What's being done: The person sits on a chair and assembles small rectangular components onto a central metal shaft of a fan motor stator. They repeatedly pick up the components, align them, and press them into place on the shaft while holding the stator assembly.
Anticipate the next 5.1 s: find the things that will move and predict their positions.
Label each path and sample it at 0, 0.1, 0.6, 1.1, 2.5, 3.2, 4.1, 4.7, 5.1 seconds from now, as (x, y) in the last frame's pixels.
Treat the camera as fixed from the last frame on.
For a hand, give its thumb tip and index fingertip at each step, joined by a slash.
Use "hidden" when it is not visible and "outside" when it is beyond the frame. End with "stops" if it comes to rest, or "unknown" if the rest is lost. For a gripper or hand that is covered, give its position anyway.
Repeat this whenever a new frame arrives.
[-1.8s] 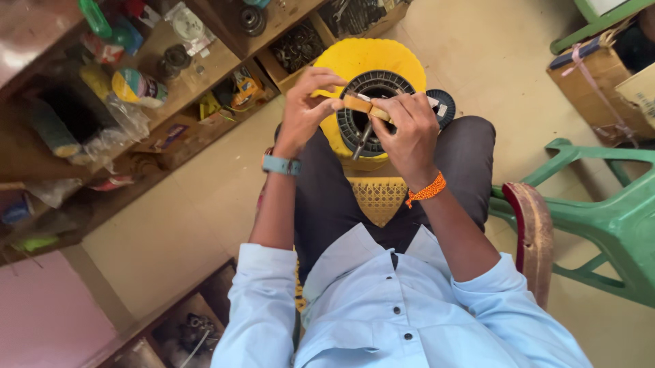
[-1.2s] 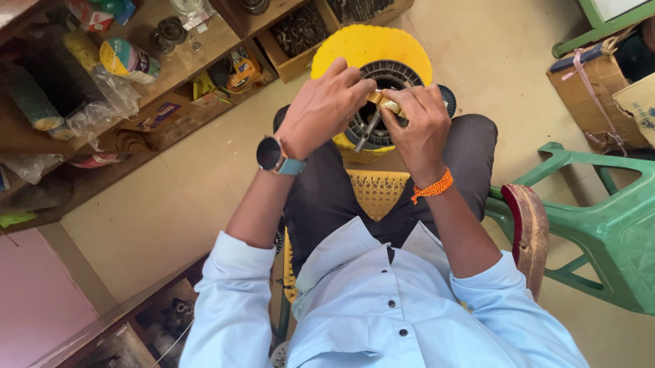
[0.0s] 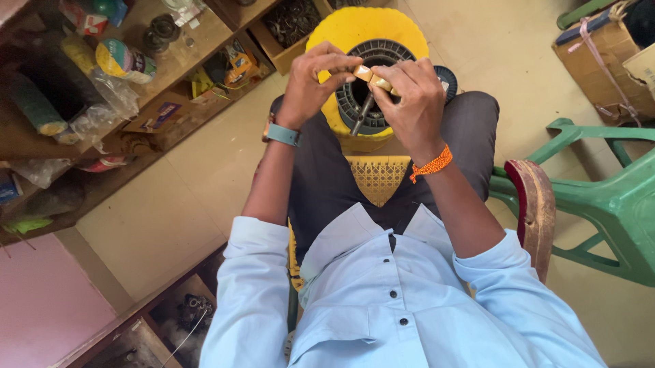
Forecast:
fan motor stator with metal shaft: (372, 80) (377, 75) (395, 52) (383, 52) (339, 81) (322, 81) (309, 65) (286, 72) (305, 65)
left hand: (357, 77)/(365, 54) (364, 72)/(371, 50) (385, 51)/(394, 27) (355, 48)/(352, 54) (321, 80)/(324, 82) (316, 72)/(321, 71) (300, 49)/(303, 49) (272, 72)/(283, 58) (284, 71)/(290, 37)
right hand: (373, 85)/(378, 69) (378, 82)/(382, 65) (388, 57)/(396, 42) (378, 57)/(384, 42) (332, 84)/(337, 75) (315, 86)/(323, 77) (307, 77)/(313, 65) (291, 75)/(300, 70) (295, 81)/(307, 43)

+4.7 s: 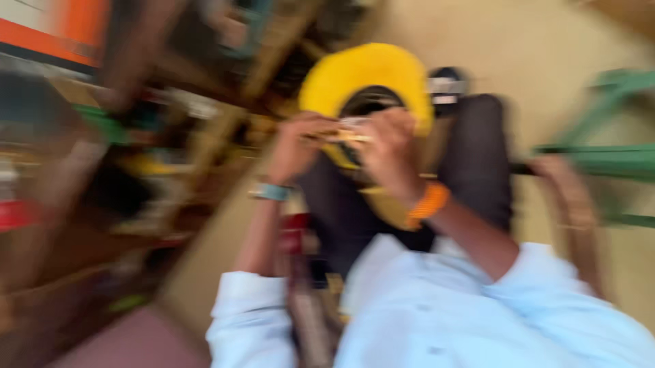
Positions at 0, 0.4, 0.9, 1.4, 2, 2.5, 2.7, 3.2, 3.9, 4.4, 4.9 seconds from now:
fan motor stator with metal shaft: (348, 135) (367, 128) (383, 134) (383, 133) (387, 130) (396, 126) (399, 126) (402, 125) (409, 109) (413, 101) (413, 103)
left hand: (333, 137)/(340, 123) (346, 135)/(347, 108) (375, 149)/(379, 125) (371, 144)/(377, 130) (386, 141)/(389, 126) (394, 136)/(396, 117) (396, 134)/(400, 115) (367, 153)/(362, 143) (425, 158)/(423, 152) (405, 128)/(404, 129) (404, 116)/(396, 120)
right hand: (354, 137)/(361, 131) (362, 144)/(366, 112) (401, 152)/(405, 130) (393, 145)/(395, 132) (398, 142)/(402, 130) (434, 131)/(436, 124) (438, 142)/(436, 139) (413, 157)/(417, 145) (437, 166)/(437, 162) (417, 76)/(426, 78) (454, 38)/(457, 37)

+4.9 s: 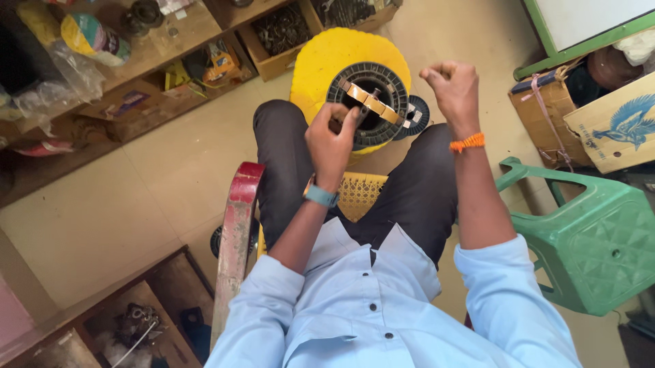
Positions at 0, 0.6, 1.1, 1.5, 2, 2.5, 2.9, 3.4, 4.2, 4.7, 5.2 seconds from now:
left hand: (358, 108)/(350, 110) (367, 119)/(377, 103) (367, 116)/(377, 101) (374, 116)/(383, 98) (351, 146)/(365, 133) (364, 105)/(364, 100) (372, 106)/(365, 103) (376, 118)/(389, 95) (369, 114)/(383, 92) (375, 138)/(376, 129) (372, 109)/(370, 106)
right hand: (421, 63)/(423, 64) (434, 131)/(433, 127) (367, 156)/(371, 155) (355, 154)/(359, 154) (365, 169)/(363, 165) (391, 79)/(391, 78) (402, 66)/(404, 66) (430, 91)/(433, 91) (369, 137)/(367, 137) (381, 141)/(384, 138) (395, 79)/(396, 77)

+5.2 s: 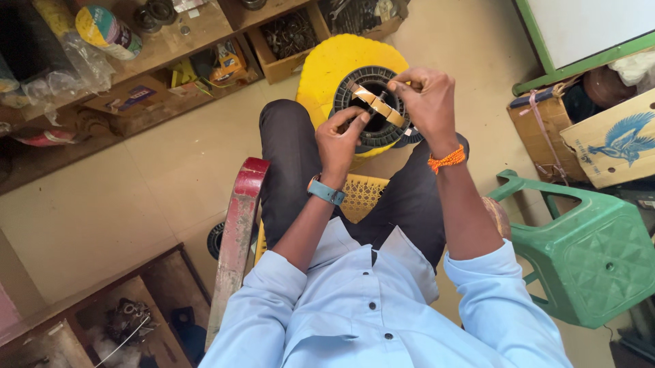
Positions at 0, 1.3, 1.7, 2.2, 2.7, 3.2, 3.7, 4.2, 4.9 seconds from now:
left hand: (368, 110)/(367, 107) (370, 116)/(377, 103) (372, 116)/(387, 93) (369, 138)/(371, 129) (366, 109)/(366, 111) (377, 118)/(371, 79) (371, 117)/(389, 101) stops
right hand: (392, 81)/(393, 80) (374, 133)/(374, 131) (369, 141)/(364, 133) (373, 137)/(376, 137) (390, 81)/(392, 79) (393, 91)/(395, 89) (412, 111)/(412, 110) (380, 136)/(383, 136) (384, 139)/(386, 138)

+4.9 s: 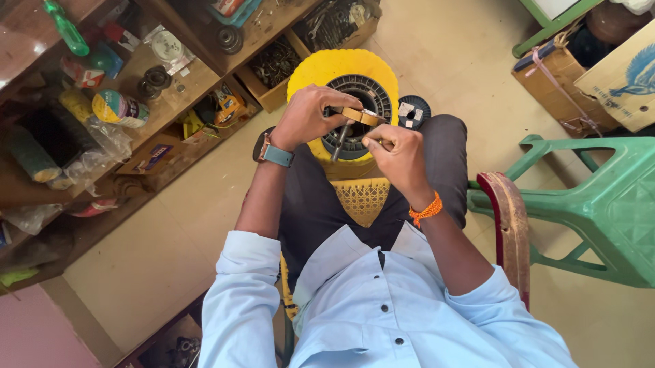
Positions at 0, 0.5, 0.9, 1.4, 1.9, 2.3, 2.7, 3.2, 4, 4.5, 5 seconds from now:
left hand: (348, 123)/(358, 107) (351, 121)/(360, 103) (333, 136)/(342, 114) (347, 118)/(349, 118) (331, 121)/(329, 109) (358, 126)/(360, 105) (357, 126)/(356, 108) (355, 123)/(359, 106) (353, 122)/(355, 103) (328, 135)/(330, 111) (344, 127)/(347, 121)
right hand: (365, 140)/(367, 138) (353, 143)/(353, 144) (356, 162)/(357, 163) (352, 95)/(353, 95) (371, 80)/(374, 78) (395, 96)/(397, 96) (370, 128)/(372, 123) (360, 138)/(361, 138) (348, 149)/(346, 149) (354, 155)/(353, 155) (356, 110)/(359, 109)

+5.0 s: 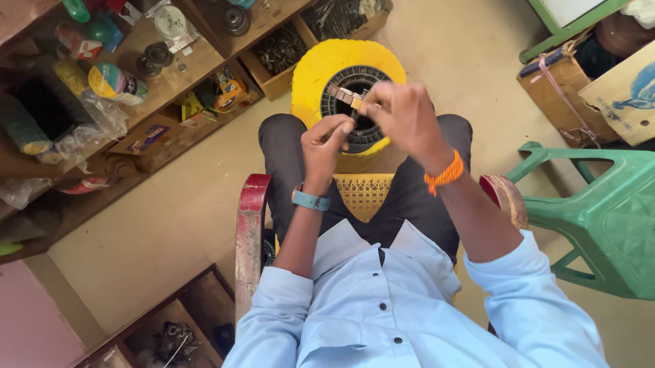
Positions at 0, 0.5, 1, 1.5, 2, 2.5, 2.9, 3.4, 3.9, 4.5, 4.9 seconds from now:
left hand: (352, 121)/(354, 115) (350, 115)/(352, 109) (349, 122)/(341, 102) (366, 123)/(366, 101) (363, 122)/(364, 103) (341, 127)/(353, 95) (355, 150)/(352, 139) (359, 121)/(353, 111) (356, 119)/(356, 117) (359, 130)/(355, 95) (358, 118)/(365, 99)
right hand: (365, 105)/(368, 104) (370, 84)/(373, 85) (382, 74)/(386, 76) (409, 102)/(411, 102) (361, 145)/(361, 141) (361, 154)/(359, 153) (356, 131)/(360, 128) (362, 101)/(362, 99) (373, 84)/(376, 84) (385, 79)/(388, 80) (400, 100)/(404, 100)

